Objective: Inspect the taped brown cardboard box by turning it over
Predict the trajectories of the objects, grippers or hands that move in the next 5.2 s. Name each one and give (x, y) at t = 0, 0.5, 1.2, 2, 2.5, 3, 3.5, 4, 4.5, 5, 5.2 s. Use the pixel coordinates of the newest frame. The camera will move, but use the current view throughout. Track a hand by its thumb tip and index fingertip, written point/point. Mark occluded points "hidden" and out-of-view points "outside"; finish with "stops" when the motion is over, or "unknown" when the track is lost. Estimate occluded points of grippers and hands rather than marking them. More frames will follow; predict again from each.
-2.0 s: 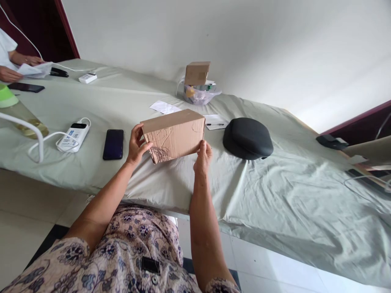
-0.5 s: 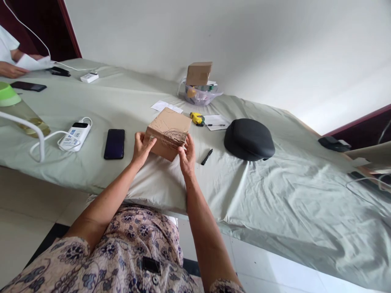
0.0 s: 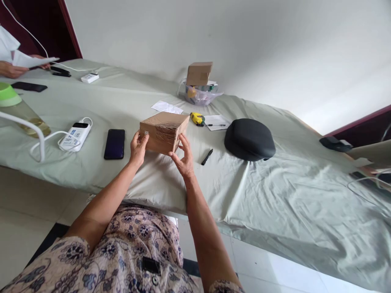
taped brown cardboard box: (164, 133) (169, 135) (173, 132) (175, 135) (163, 127) (170, 130) (170, 131) (170, 126) (168, 134) stops
left hand: (148, 133)/(146, 130) (149, 134)/(149, 135) (145, 131)/(149, 134) (151, 135)/(152, 131) (141, 130)/(147, 131) (159, 143)/(147, 132) (164, 150)/(141, 128) (157, 141)/(141, 128) (145, 137)/(146, 133) (144, 140)/(146, 140) (145, 144)/(146, 144)
right hand: (169, 153)/(177, 135) (171, 156)/(178, 138) (202, 143)/(203, 136) (201, 142)/(202, 135) (185, 144)/(186, 138) (180, 145)/(193, 138) (169, 147)/(194, 140) (190, 144)/(192, 140) (193, 143)/(190, 141) (189, 146)/(188, 144) (187, 150)/(187, 145)

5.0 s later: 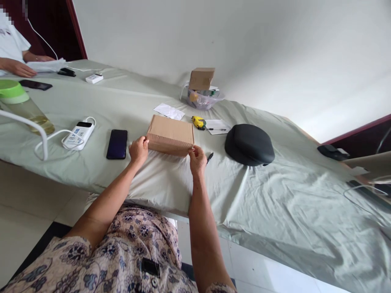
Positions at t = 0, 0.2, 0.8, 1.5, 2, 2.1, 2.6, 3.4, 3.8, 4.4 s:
left hand: (146, 141)/(148, 141) (147, 145)/(148, 145) (155, 149)/(148, 145) (156, 141)/(148, 139) (149, 138)/(147, 137) (149, 137)/(147, 137) (153, 146)/(150, 139) (158, 148)/(144, 132) (161, 150)/(142, 131) (155, 142)/(142, 128)
right hand: (190, 149)/(190, 146) (188, 152)/(189, 147) (179, 153)/(187, 148) (182, 148)/(195, 141) (200, 148)/(200, 144) (200, 148)/(200, 144) (186, 148)/(191, 147) (173, 154)/(187, 143) (170, 153)/(191, 143) (172, 152)/(176, 155)

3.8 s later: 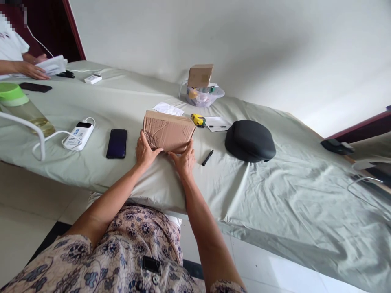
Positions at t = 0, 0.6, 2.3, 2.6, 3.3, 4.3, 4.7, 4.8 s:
taped brown cardboard box: (169, 132) (163, 130) (171, 125) (171, 124) (163, 125) (170, 134) stops
left hand: (161, 149)/(142, 130) (154, 141)/(142, 127) (160, 149)/(156, 130) unknown
right hand: (170, 151)/(191, 140) (172, 150)/(176, 153) (162, 152)/(165, 149) (167, 152)/(170, 147) (180, 148)/(181, 139) (162, 153)/(166, 145) (159, 153)/(163, 143) (158, 153)/(163, 141)

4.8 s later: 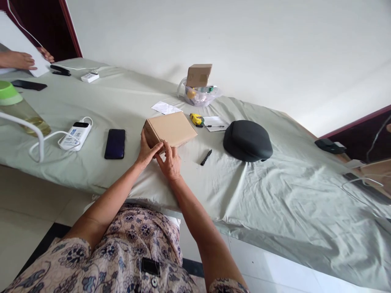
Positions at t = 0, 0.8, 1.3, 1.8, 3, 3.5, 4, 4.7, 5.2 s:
right hand: (157, 153)/(162, 142) (166, 151)/(172, 145) (202, 145)/(198, 145) (197, 145)/(194, 146) (191, 144)/(190, 146) (191, 146)/(191, 148) unknown

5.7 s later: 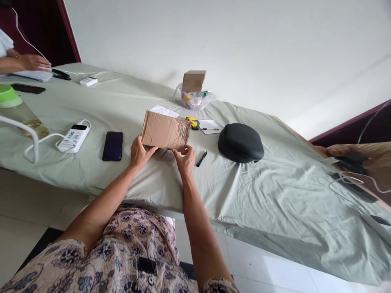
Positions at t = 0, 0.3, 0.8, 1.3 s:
left hand: (155, 147)/(141, 136) (159, 148)/(140, 137) (147, 140)/(140, 135) (154, 143)/(144, 140)
right hand: (172, 148)/(183, 148) (167, 148)/(184, 146) (181, 145)/(186, 145) (176, 146)/(188, 146)

